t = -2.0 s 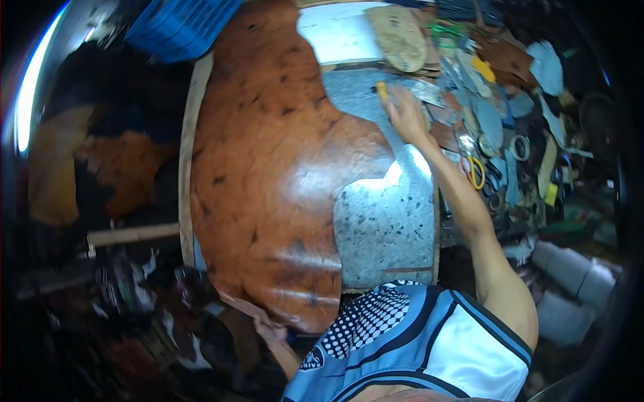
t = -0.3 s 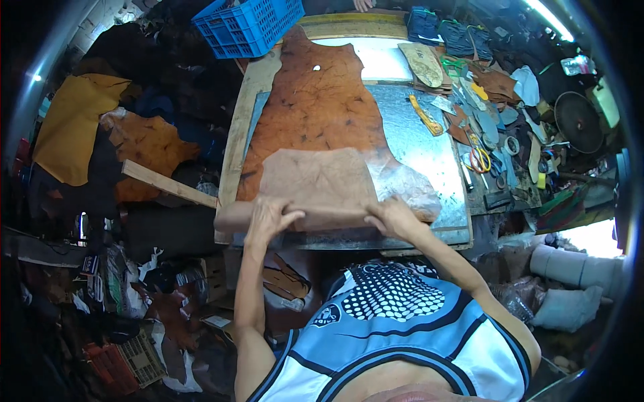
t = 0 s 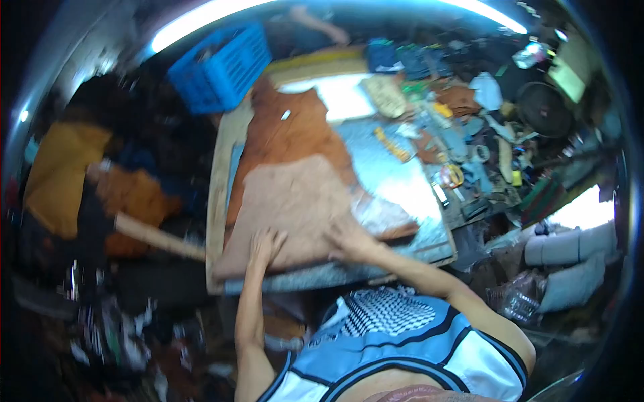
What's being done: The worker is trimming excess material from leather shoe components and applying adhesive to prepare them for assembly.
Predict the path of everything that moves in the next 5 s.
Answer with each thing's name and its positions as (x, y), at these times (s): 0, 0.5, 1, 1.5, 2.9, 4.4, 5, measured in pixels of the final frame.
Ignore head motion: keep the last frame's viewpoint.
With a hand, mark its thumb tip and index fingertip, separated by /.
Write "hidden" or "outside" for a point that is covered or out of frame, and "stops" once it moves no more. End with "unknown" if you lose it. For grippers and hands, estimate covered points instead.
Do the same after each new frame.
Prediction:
large brown leather hide: (294, 186) (325, 183) (331, 183) (331, 184) (322, 200) (353, 195) (308, 307)
left hand: (285, 234)/(276, 232) (297, 262)/(289, 249) (308, 235)/(295, 226) (315, 257)/(299, 237) (333, 240)/(325, 221) (370, 248)/(361, 240) (323, 351)/(323, 317)
right hand: (334, 254)/(328, 230) (345, 248)/(341, 238) (350, 247)/(338, 223) (350, 247)/(341, 233) (366, 235)/(360, 214) (379, 200)/(371, 190) (375, 292)/(376, 294)

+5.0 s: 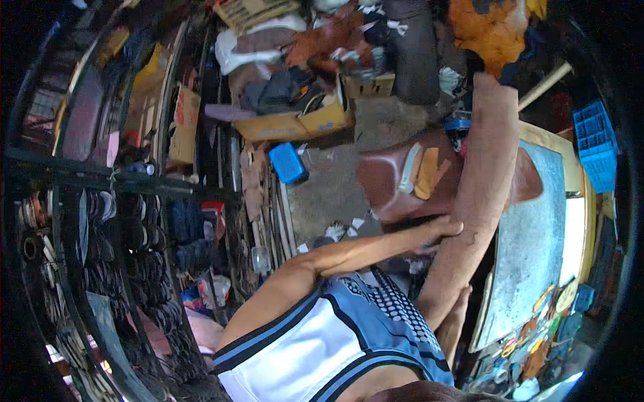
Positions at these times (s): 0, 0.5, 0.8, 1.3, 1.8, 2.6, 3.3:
large brown leather hide: (477, 201) (365, 102) (350, 109) (364, 82) (287, 72) (288, 93) (288, 93)
left hand: (458, 225)/(474, 221) (347, 132)/(365, 135) (322, 128)/(333, 118) (325, 132)/(324, 101) (267, 89)/(273, 69) (342, 208)/(352, 206) (304, 137)/(307, 132)
right hand: (473, 278)/(448, 272) (351, 208)/(395, 180) (324, 170)/(356, 142) (345, 142)/(370, 121) (372, 270)/(376, 266) (353, 288)/(358, 289) (378, 298)/(379, 297)

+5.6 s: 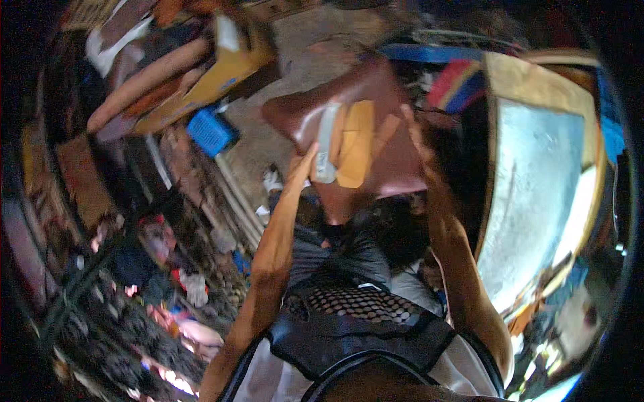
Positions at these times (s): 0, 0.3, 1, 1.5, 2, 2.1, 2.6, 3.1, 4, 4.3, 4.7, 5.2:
stack of leather pieces with rounded tan template: (555, 261) (555, 261) (555, 261) (555, 261) (555, 261) (555, 261) (564, 250) (564, 247) (556, 268) (547, 278) (552, 293) (552, 294)
left hand: (314, 145)/(312, 145) (305, 140)/(296, 139) (338, 112)/(323, 118) (448, 137)/(457, 107) (513, 202)/(529, 181) (514, 201)/(530, 180) (514, 193)/(530, 167) (513, 188)/(529, 161) unknown
right hand: (417, 110)/(413, 118) (392, 110)/(392, 113) (422, 128)/(435, 125) (447, 295)/(442, 297) (528, 293)/(527, 283) (537, 289)/(534, 282) (553, 270)/(542, 265) (553, 263)/(545, 259) (545, 281)/(543, 276) (536, 290)/(533, 284) (546, 292)/(544, 293) (537, 252)/(539, 255)

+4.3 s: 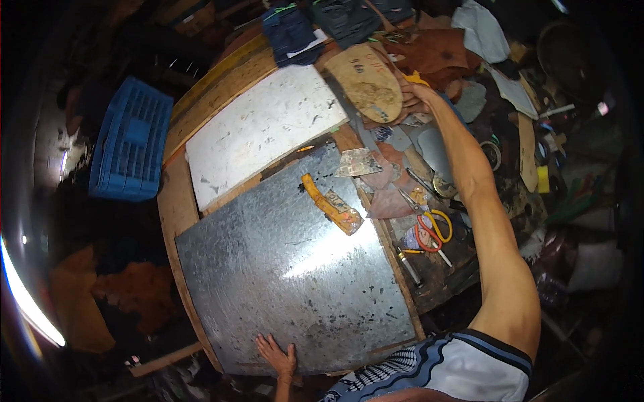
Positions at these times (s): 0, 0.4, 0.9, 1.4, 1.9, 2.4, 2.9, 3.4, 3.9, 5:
bunch of yellow leather straps: (330, 205) (330, 205) (328, 201) (378, 295) (406, 278) (396, 146) (395, 143) (367, 183) (317, 210) (364, 284)
left hand: (292, 343)/(268, 335) (297, 336)/(272, 326) (301, 326)/(278, 318) (299, 319)/(277, 309) (297, 321)/(274, 312) (296, 329)/(274, 321) unknown
right hand: (397, 86)/(396, 91) (379, 94)/(385, 89) (338, 208)/(342, 187) (394, 295)/(394, 281) (417, 282)/(420, 267) (398, 152)/(401, 140) (398, 152)/(403, 142) (371, 191)/(375, 170) (337, 211)/(346, 199) (383, 283)/(381, 271)

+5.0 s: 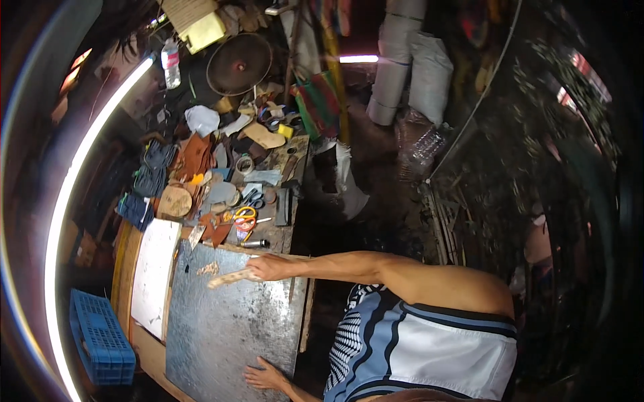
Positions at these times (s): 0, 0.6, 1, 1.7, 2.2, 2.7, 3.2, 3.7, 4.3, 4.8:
bunch of yellow leather straps: (231, 277) (263, 333) (244, 334) (246, 311) (248, 313) (217, 294) (126, 164) (120, 175) (109, 203) (102, 223)
left hand: (259, 359)/(247, 369) (263, 339)/(246, 327) (218, 330)/(225, 319) (239, 361)/(229, 370) (240, 363)/(232, 374) (242, 362)/(232, 372) (243, 361)/(234, 372) (244, 361)/(234, 371) (242, 359)/(234, 369) (241, 356)/(231, 367)
right hand: (249, 271)/(246, 269) (252, 327)/(256, 331) (251, 334)/(252, 336) (246, 310)/(251, 312) (250, 312)/(252, 312) (215, 288)/(220, 293) (125, 164)/(128, 164) (117, 173)/(121, 171) (103, 202)/(108, 197) (97, 225)/(101, 220)

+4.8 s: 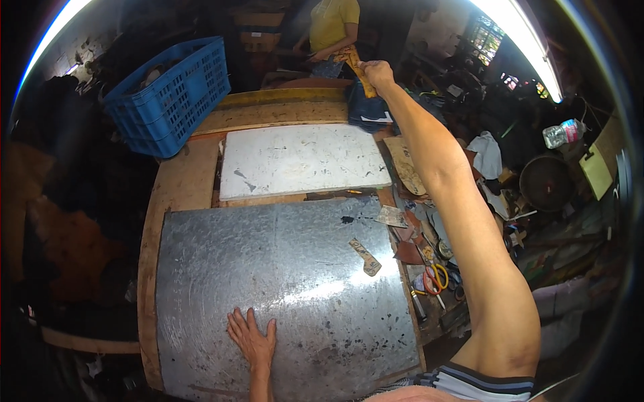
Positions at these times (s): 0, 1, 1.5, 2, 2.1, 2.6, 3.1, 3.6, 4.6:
bunch of yellow leather straps: (358, 69) (271, 84) (279, 82) hidden hidden hidden hidden hidden hidden
left hand: (271, 323)/(247, 312) (274, 322)/(249, 312) (277, 329)/(252, 318) (271, 317)/(246, 305) (274, 314)/(249, 302) (320, 346)/(312, 340) outside outside outside
right hand: (355, 63)/(360, 66) (275, 78)/(275, 78) (280, 76)/(283, 76) (352, 212)/(357, 208) (360, 233)/(364, 225) (356, 295)/(350, 285) (355, 311)/(357, 294) (359, 310)/(360, 293) outside

